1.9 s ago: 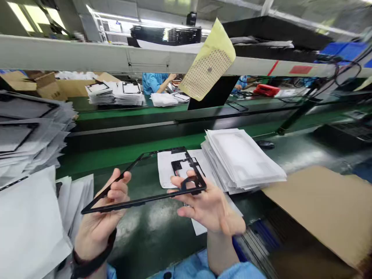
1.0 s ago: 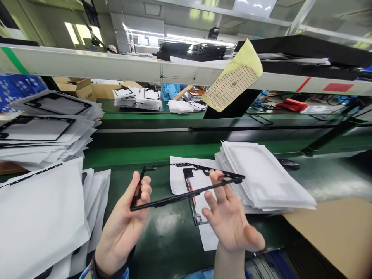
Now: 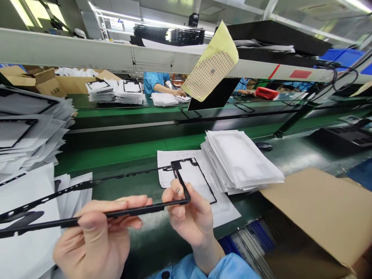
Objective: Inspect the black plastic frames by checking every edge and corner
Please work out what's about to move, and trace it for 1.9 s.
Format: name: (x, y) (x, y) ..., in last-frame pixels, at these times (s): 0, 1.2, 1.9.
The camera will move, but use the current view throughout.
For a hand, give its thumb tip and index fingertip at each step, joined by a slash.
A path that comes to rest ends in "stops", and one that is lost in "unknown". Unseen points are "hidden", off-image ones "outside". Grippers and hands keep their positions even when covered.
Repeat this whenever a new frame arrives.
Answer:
black plastic frame: (99, 198) (92, 206) (158, 158)
left hand: (98, 208)/(127, 207) (143, 195)/(145, 197) (125, 173)/(131, 164)
right hand: (189, 183)/(175, 195) (174, 185)/(176, 185) (178, 172)/(172, 172)

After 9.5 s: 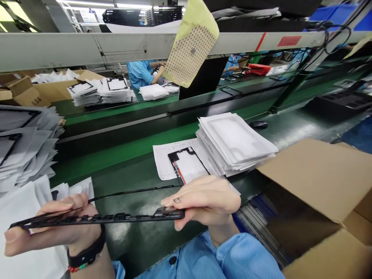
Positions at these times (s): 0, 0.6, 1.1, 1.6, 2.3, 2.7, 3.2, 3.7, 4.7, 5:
black plastic frame: (105, 208) (124, 197) (137, 181) (129, 180) (136, 176) (135, 176) (134, 180) (87, 199) (148, 157) (150, 158)
left hand: (25, 251)/(69, 213) (62, 185)/(78, 178) (109, 179)/(111, 176) (101, 184)/(99, 179) (95, 191)/(94, 181) (92, 196)/(87, 184) (95, 199)/(87, 189) (119, 194)/(101, 192) (123, 172)/(127, 163) (133, 182)/(132, 169)
right hand: (175, 224)/(171, 205) (170, 178)/(154, 186) (179, 167)/(167, 162) (189, 194)/(173, 160) (176, 157)/(174, 155) (180, 155)/(173, 154) (182, 155)/(175, 155) (169, 166)/(163, 176) (170, 168)/(168, 170) (172, 165)/(169, 168)

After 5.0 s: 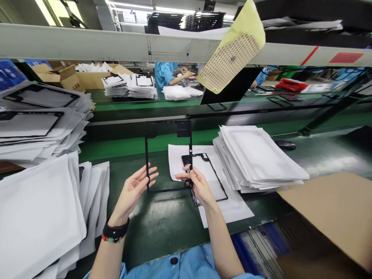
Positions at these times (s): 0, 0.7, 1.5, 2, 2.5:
black plastic frame: (169, 157) (154, 186) (144, 194) (144, 193) (142, 177)
left hand: (150, 176)/(150, 163) (138, 177)/(135, 171) (130, 206)/(128, 196) (161, 211)/(153, 205) (147, 197)/(144, 197)
right hand: (190, 168)/(184, 170) (135, 205)/(135, 199) (183, 191)/(177, 189) stops

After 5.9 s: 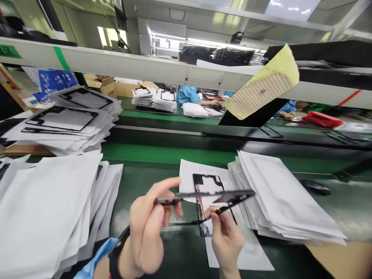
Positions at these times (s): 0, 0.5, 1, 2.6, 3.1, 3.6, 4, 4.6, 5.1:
black plastic frame: (203, 208) (216, 229) (212, 229) (178, 212) (182, 222) (208, 195) (185, 206) outside (157, 199)
left hand: (162, 198)/(177, 176) (177, 252)/(192, 209) (176, 254)/(189, 209) unknown
right hand: (212, 212)/(206, 212) (208, 209)/(202, 210) (205, 208)/(198, 209) (236, 239)/(244, 231) (249, 271)/(243, 254) (241, 193)/(225, 200) (244, 223)/(220, 205) unknown

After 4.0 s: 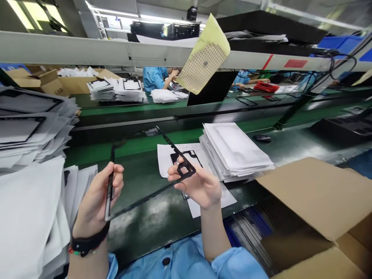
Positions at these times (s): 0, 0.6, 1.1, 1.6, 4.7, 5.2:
black plastic frame: (148, 170) (131, 208) (126, 171) (119, 169) (42, 178) (42, 178)
black plastic frame: hidden hidden hidden hidden (173, 180) (169, 170)
white foam sheet: (236, 146) (236, 146) (236, 146) (236, 146) hidden outside
left hand: (115, 166)/(120, 170) (91, 200)/(82, 209) (91, 183)/(84, 184) (99, 169)/(101, 176) unknown
right hand: (193, 168)/(178, 162) outside/(177, 209) (181, 198)/(160, 160) (165, 147)/(157, 152) (178, 176)/(169, 176) (189, 157)/(190, 153)

